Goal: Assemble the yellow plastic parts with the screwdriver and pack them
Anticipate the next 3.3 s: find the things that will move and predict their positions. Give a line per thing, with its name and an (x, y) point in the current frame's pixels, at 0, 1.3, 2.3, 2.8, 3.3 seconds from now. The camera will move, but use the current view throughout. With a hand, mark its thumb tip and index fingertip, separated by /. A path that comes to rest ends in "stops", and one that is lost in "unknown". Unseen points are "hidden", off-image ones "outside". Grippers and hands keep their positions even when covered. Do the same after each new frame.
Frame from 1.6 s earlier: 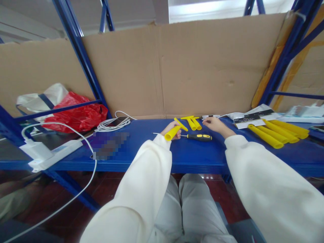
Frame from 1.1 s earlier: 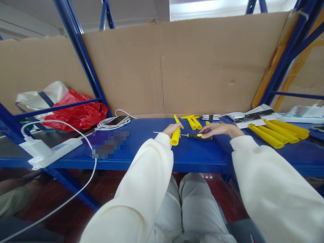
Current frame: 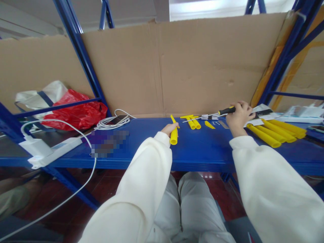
black and yellow screwdriver: (218, 113) (217, 115) (211, 115) stops

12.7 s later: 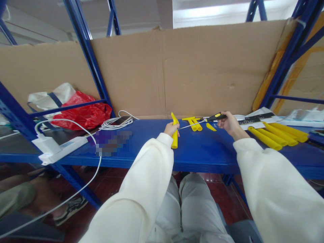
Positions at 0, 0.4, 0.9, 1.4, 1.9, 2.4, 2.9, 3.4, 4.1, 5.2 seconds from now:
yellow plastic T-shaped scraper handle: (175, 134) (176, 134) (184, 135) (185, 135) (185, 135) (185, 135) (184, 136) (184, 135) (184, 136) (181, 135)
left hand: (179, 127)/(181, 126) (181, 128)/(183, 127) (191, 131)/(193, 130) (191, 133)/(193, 132) (191, 133)/(193, 131) (191, 133)/(193, 131) (190, 134)/(191, 132) (190, 134)/(192, 132) (190, 134)/(192, 132) (187, 133)/(189, 131)

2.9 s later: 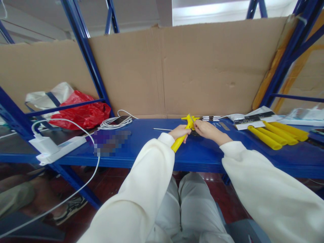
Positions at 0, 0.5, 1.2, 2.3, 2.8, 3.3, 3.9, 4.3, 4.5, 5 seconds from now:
yellow plastic T-shaped scraper handle: (183, 135) (183, 135) (184, 135) (180, 135) (171, 132) (168, 132) stops
black and yellow screwdriver: (191, 132) (191, 132) (191, 132) (190, 131) (207, 125) (211, 121) stops
left hand: (190, 133)/(191, 131) (190, 134)/(191, 131) (190, 133)/(192, 131) (186, 132)/(189, 130) (175, 128)/(178, 127) (171, 130)/(174, 129) stops
right hand: (194, 126)/(193, 128) (195, 125)/(194, 128) (193, 125)/(196, 126) (193, 131)/(192, 129) (210, 125)/(207, 121) (220, 121)/(218, 118) stops

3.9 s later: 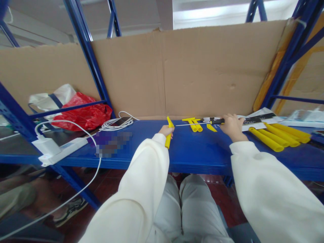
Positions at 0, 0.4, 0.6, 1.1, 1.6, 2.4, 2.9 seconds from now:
black and yellow screwdriver: (212, 122) (212, 122) (212, 122) (213, 123) (211, 130) (211, 134) (211, 134)
left hand: (173, 131)/(176, 130) (173, 131)/(176, 130) (173, 131)/(176, 130) (172, 131)/(175, 130) (171, 129)/(174, 128) (171, 126)/(172, 125) (167, 123)/(168, 121)
right hand: (220, 122)/(219, 120) (218, 123)/(218, 120) (219, 122)/(218, 120) (219, 124)/(218, 121) (219, 132)/(215, 129) (173, 131)/(174, 131) (167, 132)/(170, 130)

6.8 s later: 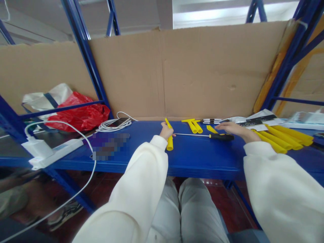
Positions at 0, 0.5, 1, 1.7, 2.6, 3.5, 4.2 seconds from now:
black and yellow screwdriver: (211, 136) (213, 129) (213, 123) stops
right hand: (217, 129)/(213, 130) (218, 131)/(216, 128) (221, 125)/(220, 123) (222, 123)/(221, 122) (221, 124)/(220, 121) (220, 126)/(219, 122) (219, 126)/(219, 122)

